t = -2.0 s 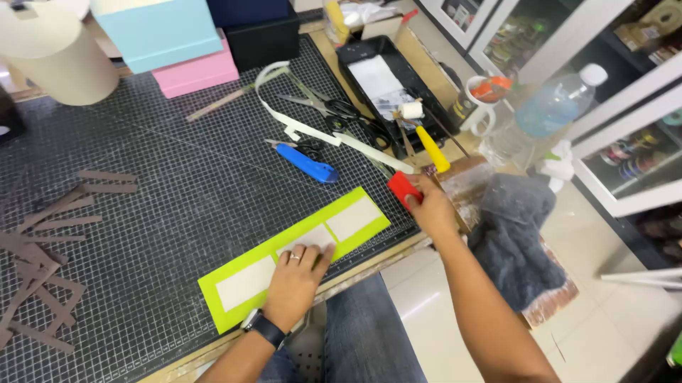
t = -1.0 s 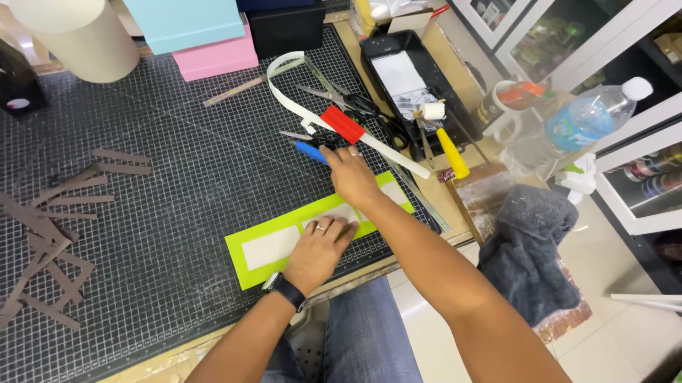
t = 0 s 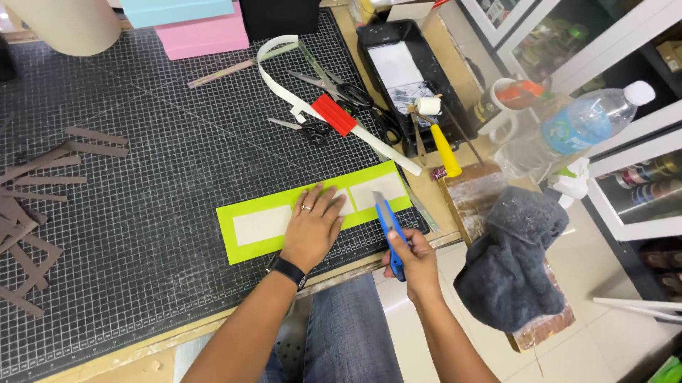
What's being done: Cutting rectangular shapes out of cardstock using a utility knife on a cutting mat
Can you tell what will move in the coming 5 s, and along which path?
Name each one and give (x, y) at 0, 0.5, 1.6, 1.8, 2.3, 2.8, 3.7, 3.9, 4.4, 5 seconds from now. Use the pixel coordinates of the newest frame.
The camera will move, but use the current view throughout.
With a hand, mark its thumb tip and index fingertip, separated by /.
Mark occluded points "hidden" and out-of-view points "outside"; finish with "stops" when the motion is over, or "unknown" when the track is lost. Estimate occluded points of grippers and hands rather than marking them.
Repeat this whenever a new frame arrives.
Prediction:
blue utility knife: (390, 235) (381, 237) (365, 218) (364, 218) (366, 216) (371, 228) (365, 189) (358, 212) (339, 242) (320, 234)
long green cardstock with white panels: (314, 212) (314, 212) (314, 212) (314, 212) (314, 212) (314, 212) (317, 214) (308, 208) (317, 202) (329, 195)
left hand: (341, 218)/(343, 199) (343, 215)/(343, 198) (344, 213)/(344, 199) (344, 212)/(344, 199) (346, 211)/(344, 200) (346, 211)/(344, 199) (345, 228)/(350, 218) (318, 215)/(327, 208) (288, 208)/(292, 190) (299, 226)/(296, 208)
right hand: (392, 234)/(393, 235) (379, 240)/(385, 211) (366, 233)/(363, 203) (365, 234)/(360, 205) (371, 233)/(364, 208) (378, 251)/(370, 223) (370, 209)/(375, 190) (365, 235)/(370, 215) (326, 252)/(335, 238) (321, 250)/(315, 213)

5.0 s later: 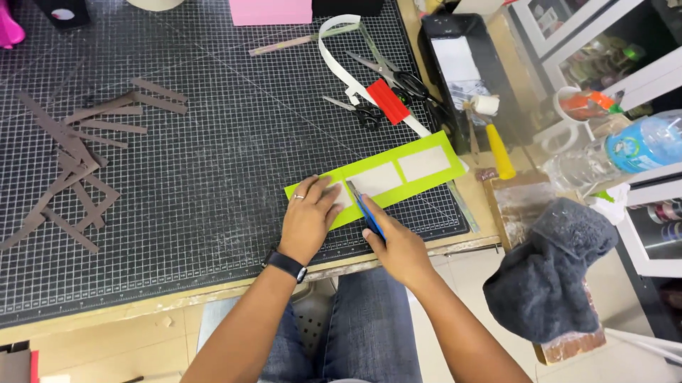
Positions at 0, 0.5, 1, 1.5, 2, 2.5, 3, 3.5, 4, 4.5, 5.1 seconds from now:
blue utility knife: (368, 216) (370, 222) (365, 214) (370, 229) (412, 257) (402, 271) (428, 246) (448, 222) (435, 209) (432, 210) (430, 214)
long green cardstock with white panels: (375, 180) (374, 180) (376, 182) (376, 182) (378, 179) (366, 128) (328, 106) stops
small green cardstock piece with one white panel: hidden hidden hidden hidden hidden (326, 204) (344, 203) (390, 189) stops
left hand: (341, 206)/(339, 188) (344, 203)/(338, 187) (343, 202)/(351, 186) (339, 190)/(352, 180) (382, 203)/(377, 149) (333, 128)/(340, 124) (358, 219)/(348, 193) (402, 203)/(397, 179) (407, 199)/(410, 183) stops
right hand: (365, 231)/(363, 194) (371, 240)/(367, 203) (375, 245)/(367, 210) (391, 277)/(372, 229) (403, 277)/(414, 236) (395, 292)/(406, 252) (420, 260)/(434, 224) (439, 233)/(450, 202) (429, 221)/(437, 188) (426, 223)/(430, 190) (430, 231)/(429, 201)

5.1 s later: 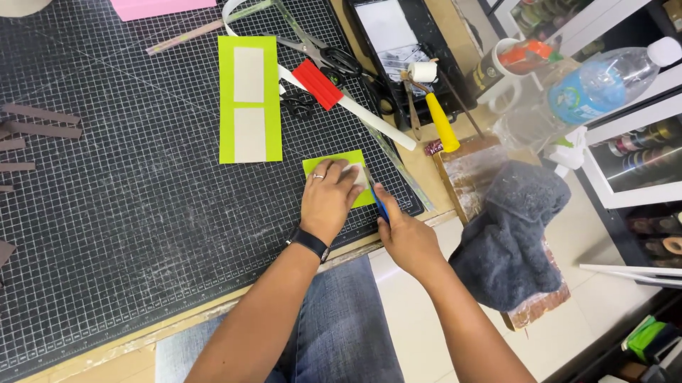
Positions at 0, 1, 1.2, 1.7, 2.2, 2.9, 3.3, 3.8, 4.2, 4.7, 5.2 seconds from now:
blue utility knife: (379, 203) (395, 247) (415, 247) (370, 201) (365, 193) (362, 196) (367, 212) (375, 238) (382, 258) (401, 218) (367, 208)
left hand: (361, 186)/(357, 170) (360, 191)/(358, 170) (337, 192)/(362, 189) (350, 199)/(352, 177) (349, 198)/(351, 177) (348, 203)/(345, 173) stops
right hand: (381, 222)/(377, 189) (396, 269)/(394, 228) (408, 264)/(412, 222) (364, 218)/(367, 179) (362, 206)/(361, 170) (365, 212)/(361, 179) (368, 232)/(365, 198) (378, 260)/(373, 224) (384, 279)/(380, 242) (399, 236)/(402, 199) (366, 226)/(365, 189)

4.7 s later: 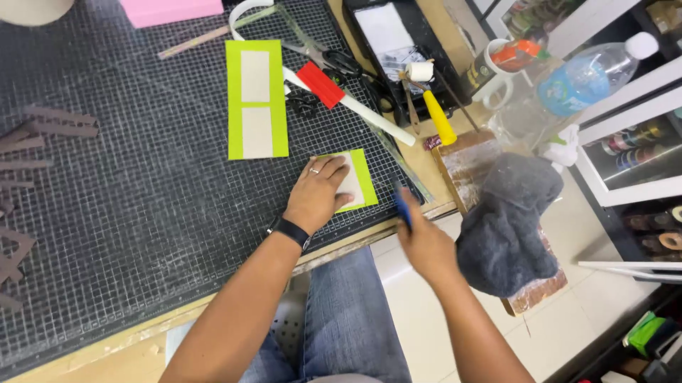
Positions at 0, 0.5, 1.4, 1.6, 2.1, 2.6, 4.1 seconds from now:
blue utility knife: (403, 209) (370, 199) (390, 237) (392, 233) (411, 219) (378, 201) (378, 223)
narrow green cardstock strip: hidden hidden (369, 186) (377, 188) (411, 171) stops
right hand: (401, 226)/(403, 191) (370, 217)/(367, 181) (391, 257)/(387, 219) (392, 251)/(389, 215) (405, 237)/(408, 201) (375, 218)/(377, 182) (380, 243)/(374, 210)

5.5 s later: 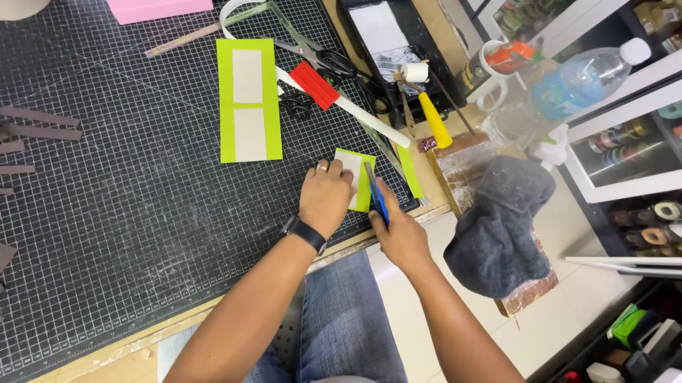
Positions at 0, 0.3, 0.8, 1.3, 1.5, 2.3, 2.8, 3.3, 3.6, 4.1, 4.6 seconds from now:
right hand: (375, 215)/(380, 182) (371, 206)/(375, 171) (368, 205)/(371, 169) (370, 205)/(368, 173) (373, 217)/(370, 184) (377, 218)/(380, 184) (369, 207)/(368, 173) (374, 217)/(372, 186) (377, 221)/(374, 190) (377, 221)/(375, 190) (381, 226)/(376, 197)

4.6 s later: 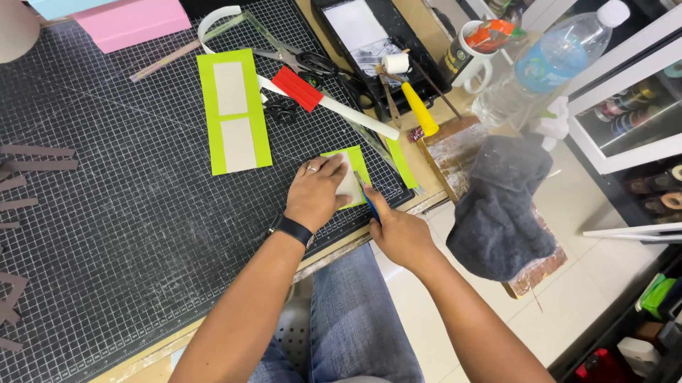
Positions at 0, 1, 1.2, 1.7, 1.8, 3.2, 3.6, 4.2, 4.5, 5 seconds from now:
blue utility knife: (370, 204) (377, 229) (381, 239) (382, 203) (375, 196) (367, 202) (380, 213) (396, 225) (397, 227) (378, 203)
narrow green cardstock strip: hidden hidden hidden hidden hidden hidden (364, 184) (398, 184) stops
left hand: (350, 198)/(344, 166) (351, 197)/(345, 165) (351, 197)/(345, 165) (350, 198)/(344, 166) (350, 198)/(344, 166) (351, 198)/(344, 166) (350, 199)/(344, 166) (330, 173)/(328, 151) (344, 195)/(348, 159) (352, 192)/(353, 179)
right hand: (375, 223)/(367, 195) (382, 247)/(374, 218) (386, 258)/(377, 228) (382, 223)/(378, 187) (373, 212)/(370, 177) (370, 221)/(364, 190) (380, 231)/(378, 196) (391, 240)/(391, 203) (391, 244)/(392, 208) (374, 217)/(374, 181)

